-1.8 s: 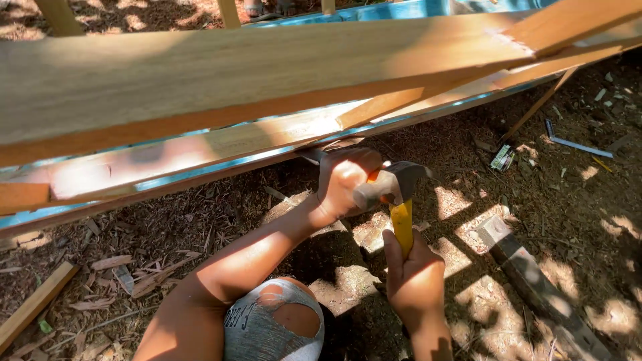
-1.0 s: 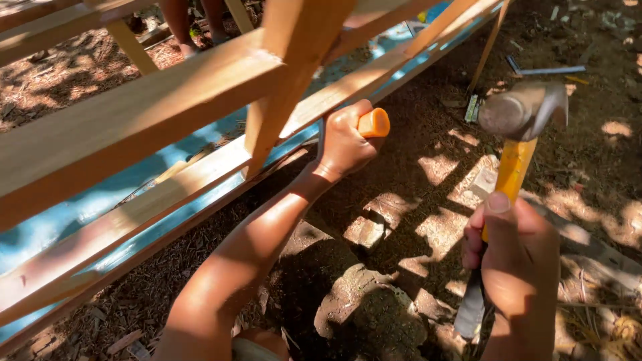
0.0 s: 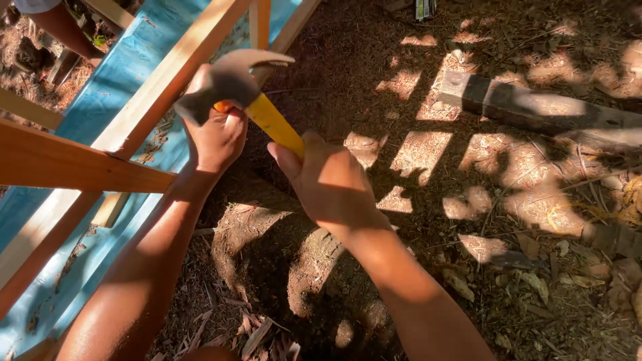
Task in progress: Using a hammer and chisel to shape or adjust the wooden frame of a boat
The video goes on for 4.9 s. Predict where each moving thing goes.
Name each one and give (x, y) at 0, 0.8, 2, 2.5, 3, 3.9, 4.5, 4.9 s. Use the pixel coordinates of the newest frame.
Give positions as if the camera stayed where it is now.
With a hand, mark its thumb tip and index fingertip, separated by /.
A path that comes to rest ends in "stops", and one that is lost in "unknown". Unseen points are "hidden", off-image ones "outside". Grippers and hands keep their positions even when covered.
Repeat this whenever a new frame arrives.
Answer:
claw hammer with yellow and black handle: (273, 122) (318, 79) (328, 120) (398, 171) (390, 224) (384, 227) (400, 237) (404, 240)
wide chisel with orange handle: (221, 106) (202, 108) (273, 168) (288, 173) (277, 181) (274, 173) (278, 166) (275, 173)
left hand: (241, 96)/(238, 93) (233, 88)/(215, 117) (304, 175)/(292, 157) (325, 180)/(322, 176) (300, 198)/(309, 189) (301, 196)/(302, 188) (304, 182)/(300, 182) (301, 192)/(299, 187)
right hand: (284, 140)/(306, 148) (311, 119)/(323, 146) (321, 138)/(346, 179) (387, 186)/(370, 217) (383, 237)/(360, 255) (373, 239)/(356, 262) (402, 250)/(365, 254) (403, 254)/(367, 253)

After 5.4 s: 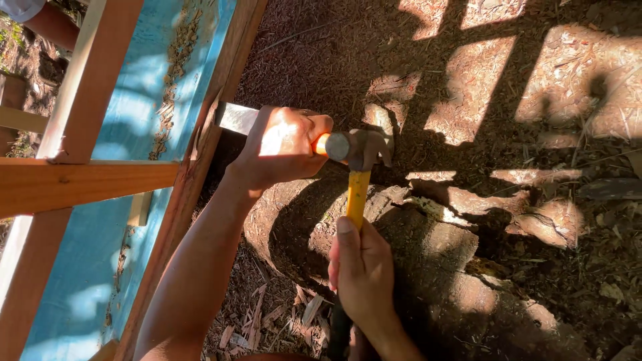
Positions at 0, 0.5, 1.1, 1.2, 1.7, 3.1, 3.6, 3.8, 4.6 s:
claw hammer with yellow and black handle: (356, 203) (350, 209) (356, 211) (367, 209) (386, 264) (440, 239) (446, 278) (326, 246) (356, 232)
wide chisel with orange handle: (283, 132) (279, 139) (290, 116) (288, 123) (281, 150) (276, 154) (256, 181) (255, 179) (264, 155)
left hand: (316, 156)/(313, 152) (305, 153)/(300, 148) (328, 128)/(320, 119) (327, 135)/(321, 126) (321, 161)/(309, 155) (311, 171)/(306, 157) (300, 184)/(290, 188) (298, 183)/(289, 187) (308, 160)/(293, 158)
right hand: (348, 222)/(334, 251) (339, 233)/(327, 260) (330, 231)/(322, 252) (343, 232)/(332, 249) (361, 266)/(338, 277) (458, 248)/(395, 256) (434, 308)/(381, 282) (313, 263)/(299, 296) (338, 251)/(322, 284)

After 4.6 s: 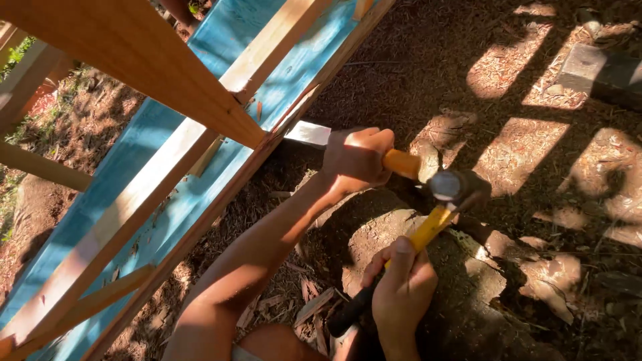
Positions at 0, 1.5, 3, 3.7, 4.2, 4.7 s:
claw hammer with yellow and black handle: (426, 231) (445, 278) (505, 246) (435, 218) (489, 222) (521, 216)
wide chisel with orange handle: (353, 148) (331, 182) (355, 151) (354, 148) (296, 149) (347, 172)
left hand: (387, 164)/(378, 158) (363, 196)/(360, 191) (377, 169)/(375, 166) (381, 172)/(374, 176) (320, 119)/(309, 101) (389, 176)/(390, 136)
right hand: (406, 241)/(380, 266) (423, 281)/(390, 285) (487, 257)/(438, 266) (417, 231)/(398, 262) (471, 233)/(442, 263) (504, 226)/(462, 265)

